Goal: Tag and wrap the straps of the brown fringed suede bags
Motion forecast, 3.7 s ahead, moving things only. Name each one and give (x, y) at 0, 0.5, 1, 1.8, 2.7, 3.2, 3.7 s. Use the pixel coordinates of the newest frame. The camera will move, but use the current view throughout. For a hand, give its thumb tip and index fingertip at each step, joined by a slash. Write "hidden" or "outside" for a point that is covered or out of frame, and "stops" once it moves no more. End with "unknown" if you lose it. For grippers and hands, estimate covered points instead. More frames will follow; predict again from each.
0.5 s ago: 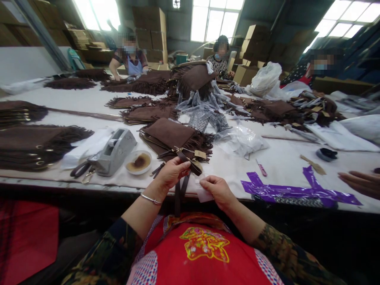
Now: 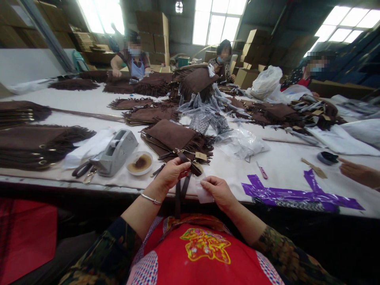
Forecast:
brown wrist strap with metal clasp: (190, 165) (191, 167) (191, 166) (190, 166) (193, 172) (197, 183) (188, 173)
narrow clear plastic sleeve: (204, 193) (202, 192) (203, 193) (203, 193) (207, 199) (214, 212) (196, 181)
left hand: (192, 164)/(190, 162) (193, 166)/(191, 164) (193, 163)/(191, 162) (191, 162)/(190, 161) (182, 158)/(186, 160) (186, 163)/(186, 162) (185, 160)/(184, 158)
right hand: (201, 182)/(203, 186) (198, 180)/(197, 179) (196, 180)/(196, 177) (195, 177)/(196, 177) (195, 181)/(200, 185) (204, 197)/(206, 197) (191, 173)/(194, 173)

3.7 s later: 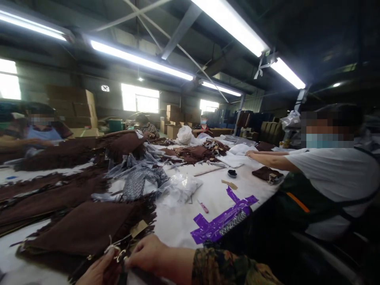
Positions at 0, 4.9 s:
narrow clear plastic sleeve: (137, 278) outside
left hand: (117, 250)/(116, 248) (119, 240)/(123, 245)
right hand: (127, 269)/(132, 265) outside/(115, 271)

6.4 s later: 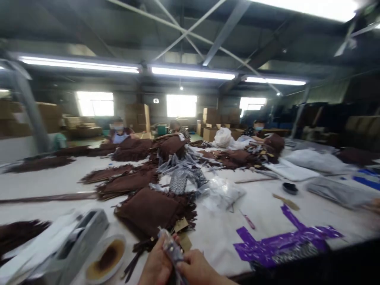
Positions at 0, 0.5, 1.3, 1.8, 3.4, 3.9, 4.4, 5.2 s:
brown wrist strap with metal clasp: (175, 257) (174, 262) outside (166, 281) hidden hidden hidden (159, 284)
narrow clear plastic sleeve: (177, 263) (187, 283) outside outside hidden hidden hidden (156, 261)
piece of clear tape: hidden hidden hidden hidden (40, 267) outside (105, 263) (156, 250)
right hand: (179, 267)/(181, 277) (177, 271)/(183, 282) (177, 258)/(180, 274) (164, 241)/(166, 248) (38, 273)/(39, 275) outside (102, 257)/(113, 254) (159, 258)/(160, 263)

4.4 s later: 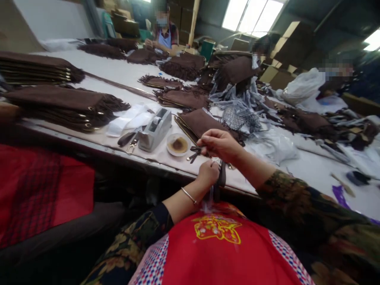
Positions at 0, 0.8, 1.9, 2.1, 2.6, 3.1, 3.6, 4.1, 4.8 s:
piece of clear tape: (199, 144) (217, 156) (215, 162) (214, 162) (215, 158) hidden hidden hidden hidden
right hand: (201, 139)/(201, 142) (218, 161)/(219, 164) (218, 165)/(221, 166) (217, 165)/(220, 165) (217, 164)/(219, 164) (220, 162)/(210, 157) (219, 162)/(209, 150) (219, 163)/(212, 150) (218, 168)/(220, 165)

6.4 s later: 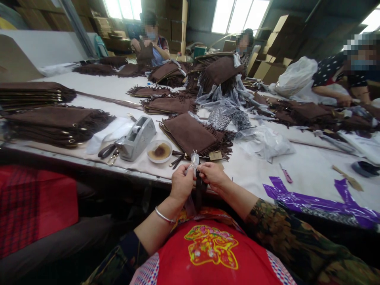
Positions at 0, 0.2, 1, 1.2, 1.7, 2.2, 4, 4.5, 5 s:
brown wrist strap with metal clasp: (194, 182) (193, 184) (192, 190) (191, 190) (190, 191) (192, 192) hidden hidden hidden
narrow clear plastic sleeve: (192, 174) (192, 190) (193, 197) (193, 197) (193, 200) (194, 200) hidden hidden hidden
piece of clear tape: hidden hidden hidden hidden hidden hidden (117, 138) (103, 153) (132, 153)
right hand: (197, 165)/(200, 168) (196, 166)/(199, 170) (195, 164)/(197, 168) (195, 165)/(196, 170) (193, 169)/(194, 172) (194, 165)/(195, 170) (119, 140)/(118, 143) (104, 152)/(107, 154) (131, 155)/(134, 155)

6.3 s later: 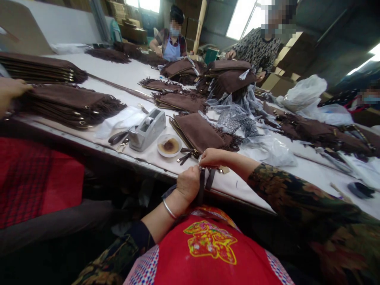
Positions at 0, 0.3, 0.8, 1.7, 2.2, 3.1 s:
brown wrist strap with metal clasp: (199, 176) (199, 176) (200, 177) (195, 187) (199, 189) (218, 185)
narrow clear plastic sleeve: (199, 165) (199, 167) (201, 166) (192, 195) (199, 197) (221, 197)
piece of clear tape: (200, 160) (199, 162) (202, 160) (202, 162) (203, 163) (209, 163)
left hand: (197, 171)/(196, 172) (199, 170)/(197, 166) (200, 169)/(200, 170) (202, 167)/(202, 175) (205, 167)/(206, 172) (211, 168)/(209, 172)
right hand: (202, 166)/(205, 168) (202, 166)/(204, 169) (202, 168)/(207, 168) (202, 169)/(203, 172) (201, 170)/(202, 172) (210, 169)/(209, 170)

